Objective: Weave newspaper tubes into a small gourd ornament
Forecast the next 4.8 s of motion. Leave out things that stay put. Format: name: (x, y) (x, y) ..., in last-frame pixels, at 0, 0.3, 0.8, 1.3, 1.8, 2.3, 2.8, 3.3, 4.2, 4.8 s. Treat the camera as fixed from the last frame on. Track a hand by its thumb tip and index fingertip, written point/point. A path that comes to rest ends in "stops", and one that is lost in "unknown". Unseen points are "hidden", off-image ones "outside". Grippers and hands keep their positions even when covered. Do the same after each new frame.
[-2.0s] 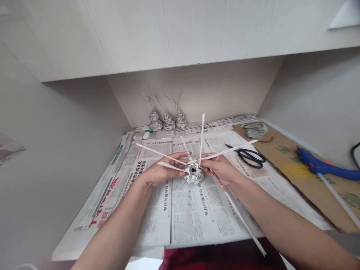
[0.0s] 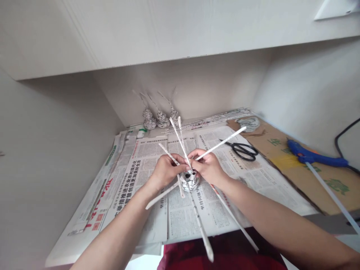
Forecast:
partly woven newspaper gourd with protruding tubes: (190, 180) (189, 179) (188, 177) (188, 176) (186, 174) (173, 175) (182, 170) (183, 173) (188, 174) (187, 172)
left hand: (191, 168)/(187, 165) (191, 163)/(186, 164) (188, 161)/(184, 162) (189, 162)/(185, 161) (185, 160)/(184, 160) (175, 161)/(173, 162) (180, 154)/(178, 155) (184, 157)/(181, 159) (186, 157)/(185, 157) (186, 157)/(187, 156)
right hand: (187, 160)/(188, 160) (188, 157)/(187, 157) (187, 162)/(184, 155) (189, 163)/(189, 163) (191, 161)/(191, 158) (189, 167)/(188, 165) (188, 155)/(188, 157) (185, 160)/(191, 166) (190, 156)/(192, 157) (192, 154)/(195, 156)

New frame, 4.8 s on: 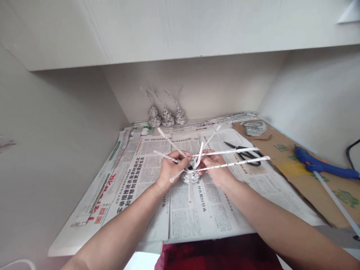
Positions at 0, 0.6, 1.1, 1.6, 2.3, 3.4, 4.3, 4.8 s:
right hand: (197, 155)/(200, 157) (194, 158)/(195, 157) (192, 159)/(193, 157) (197, 162)/(193, 159) (197, 164)/(191, 157) (196, 162)/(195, 161) (196, 160)/(194, 161) (191, 161)/(190, 159)

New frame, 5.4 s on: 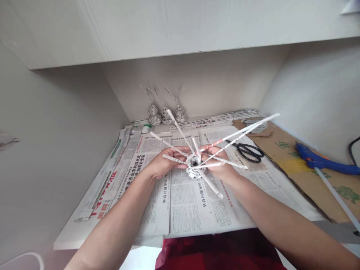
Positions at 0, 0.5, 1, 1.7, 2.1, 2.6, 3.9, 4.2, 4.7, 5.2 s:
partly woven newspaper gourd with protruding tubes: (195, 167) (195, 169) (194, 171) (195, 175) (191, 169) stops
left hand: (189, 163)/(191, 150) (190, 171)/(194, 154) (193, 157)/(191, 157) (194, 161)/(192, 156) (189, 155)/(187, 149) stops
right hand: (196, 153)/(198, 154) (194, 155)/(194, 156) (194, 157)/(192, 156) (194, 159)/(195, 158) (194, 155)/(193, 155) (192, 161)/(191, 158) (191, 157)/(192, 154) (199, 150)/(202, 143) (199, 151)/(203, 145) (195, 158)/(192, 155)

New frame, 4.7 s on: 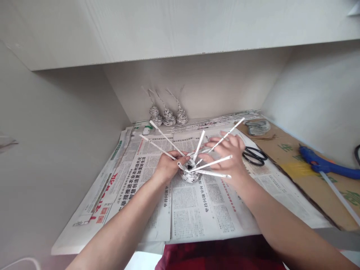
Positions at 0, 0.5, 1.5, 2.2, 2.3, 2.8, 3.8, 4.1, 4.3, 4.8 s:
left hand: (191, 157)/(189, 156) (193, 159)/(193, 157) (194, 160)/(193, 159) (195, 162)/(194, 160) (195, 162)/(194, 159) (197, 164)/(197, 162) (198, 162)/(194, 163) (198, 164)/(195, 164) (199, 166)/(198, 165) (199, 166)/(198, 164)
right hand: (201, 154)/(205, 147) (197, 160)/(194, 158) (202, 167)/(195, 163) (198, 165)/(196, 160) (199, 159)/(196, 158) (199, 157)/(202, 160) (200, 161)/(198, 161) (202, 167)/(199, 161) (203, 166)/(201, 162) (203, 167)/(198, 164)

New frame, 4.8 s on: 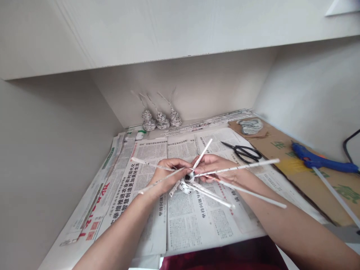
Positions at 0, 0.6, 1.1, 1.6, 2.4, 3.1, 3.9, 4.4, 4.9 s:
partly woven newspaper gourd with protruding tubes: (187, 183) (186, 183) (186, 178) (186, 185) (188, 189) (190, 192) (192, 185) (192, 178) (188, 182)
left hand: (193, 170)/(193, 167) (185, 161)/(184, 169) (182, 176)/(187, 161) (184, 170)/(183, 168) (189, 175)/(186, 174) (195, 179)/(191, 176) (191, 172)/(187, 171) (187, 167)/(184, 167) (189, 169)/(187, 168)
right hand: (197, 171)/(192, 168) (191, 173)/(191, 171) (191, 169)/(192, 167) (190, 173)/(193, 172) (189, 175)/(193, 176) (189, 171)/(191, 172) (201, 145)/(198, 146) (195, 164)/(198, 164) (189, 170)/(193, 169)

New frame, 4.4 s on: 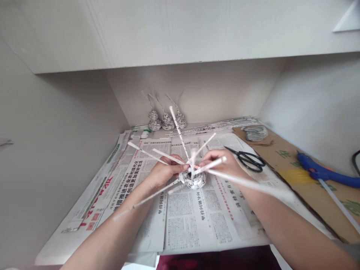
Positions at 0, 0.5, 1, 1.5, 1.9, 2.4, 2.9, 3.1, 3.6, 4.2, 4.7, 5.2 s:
partly woven newspaper gourd with protruding tubes: (193, 178) (189, 182) (192, 182) (188, 184) (188, 185) (189, 191) (187, 191) (187, 191) (188, 192) (188, 194) (188, 179) (192, 180)
left hand: (190, 167)/(187, 167) (192, 169)/(189, 169) (194, 167)/(191, 165) (194, 170)/(191, 169) (193, 169)/(190, 170) (194, 176)/(193, 175) (194, 177)/(193, 177) (192, 175)/(193, 173) (197, 176)/(190, 176) (195, 181)/(196, 180) (187, 162)/(185, 162) (191, 164)/(188, 163)
right hand: (198, 165)/(201, 165) (191, 171)/(195, 171) (196, 158)/(197, 161) (196, 175)/(195, 171) (193, 171)/(197, 172) (198, 176)/(197, 179) (194, 176)/(195, 184) (196, 180)/(195, 183) (197, 185)/(198, 182) (197, 183)/(196, 175) (214, 145)/(217, 150) (196, 166)/(193, 163)

